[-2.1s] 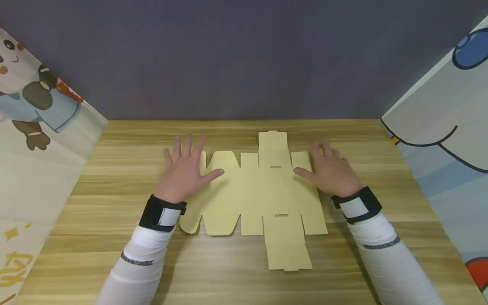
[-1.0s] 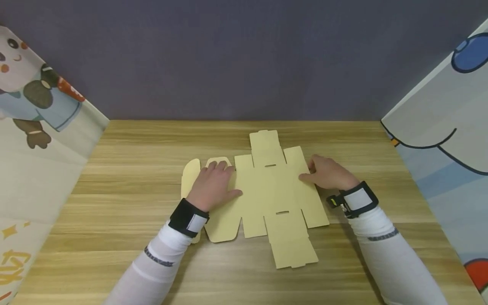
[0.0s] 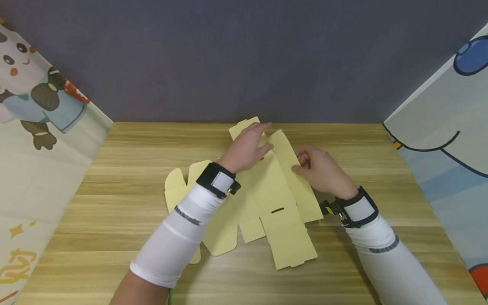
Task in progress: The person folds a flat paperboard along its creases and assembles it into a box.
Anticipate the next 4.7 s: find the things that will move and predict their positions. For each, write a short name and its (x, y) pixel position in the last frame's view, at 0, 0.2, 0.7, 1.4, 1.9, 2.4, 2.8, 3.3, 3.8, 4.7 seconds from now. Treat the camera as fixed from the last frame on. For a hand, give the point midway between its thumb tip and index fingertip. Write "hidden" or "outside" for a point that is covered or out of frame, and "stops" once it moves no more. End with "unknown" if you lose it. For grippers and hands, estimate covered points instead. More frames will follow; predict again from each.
yellow paperboard box: (252, 195) (253, 195) (255, 195) (260, 201) (256, 193) (254, 188) (255, 186) (258, 186) (263, 187) (265, 189)
left hand: (274, 134) (280, 132) (278, 141) (285, 157) (264, 143) (234, 154) (238, 157) (243, 163) (246, 164) (248, 169)
right hand: (297, 162) (297, 162) (295, 161) (295, 161) (297, 159) (299, 155) (299, 152) (294, 144) (283, 137) (270, 158)

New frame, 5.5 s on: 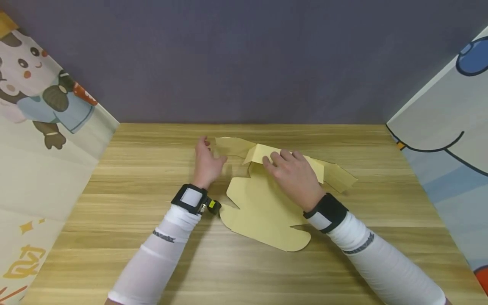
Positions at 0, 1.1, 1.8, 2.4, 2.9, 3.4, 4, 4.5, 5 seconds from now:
left hand: (219, 147) (234, 163) (249, 178) (254, 172) (252, 159) (251, 158) (252, 154) (270, 147) (258, 145)
right hand: (273, 161) (274, 161) (273, 161) (273, 161) (266, 163) (264, 163) (266, 162) (273, 161) (283, 160)

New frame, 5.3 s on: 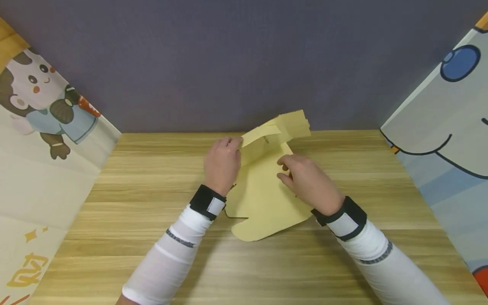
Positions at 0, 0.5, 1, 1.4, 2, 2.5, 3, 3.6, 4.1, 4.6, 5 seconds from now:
yellow paperboard box: (264, 180) (272, 169) (275, 168) (274, 167) (274, 169) (273, 172) (272, 173) (272, 176) (275, 172) stops
left hand: (240, 144) (237, 148) (240, 156) (240, 155) (239, 156) (240, 156) (240, 156) (243, 156) (241, 156) (240, 156) (237, 155)
right hand: (281, 170) (289, 145) (285, 139) (275, 145) (274, 150) (267, 127) (261, 139) (256, 145) (270, 124) (291, 108) (282, 119)

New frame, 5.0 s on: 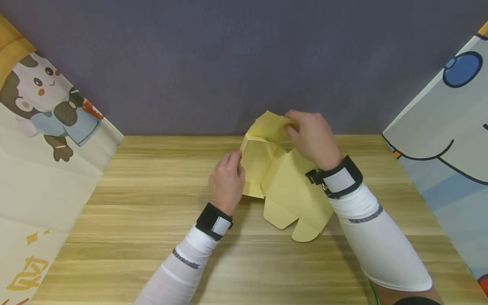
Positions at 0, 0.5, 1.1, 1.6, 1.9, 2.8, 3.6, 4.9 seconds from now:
yellow paperboard box: (278, 175) (280, 177) (279, 181) (278, 182) (280, 182) (283, 182) (285, 182) (278, 156)
left hand: (241, 158) (240, 156) (240, 157) (242, 158) (244, 158) (247, 161) (249, 164) (238, 145)
right hand: (286, 123) (281, 136) (277, 153) (272, 159) (276, 150) (282, 142) (282, 141) (276, 163)

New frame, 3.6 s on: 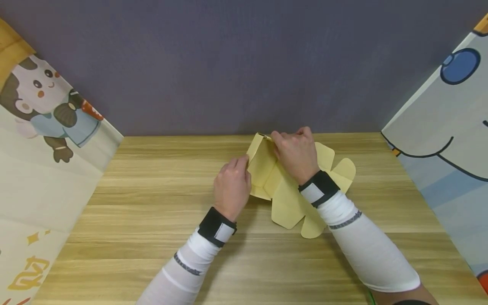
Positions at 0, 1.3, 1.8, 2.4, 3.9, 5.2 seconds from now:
yellow paperboard box: (284, 180) (276, 155) (269, 141) (263, 143) (254, 168) (255, 170)
left hand: (247, 163) (236, 145) (222, 148) (227, 159) (229, 184) (223, 149)
right hand: (280, 140) (274, 162) (275, 183) (278, 170) (280, 183) (280, 184)

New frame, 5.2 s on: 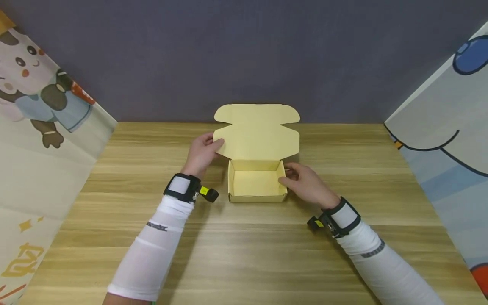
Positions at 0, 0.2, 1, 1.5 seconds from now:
right hand: (283, 172) (288, 163) (294, 138) (290, 136)

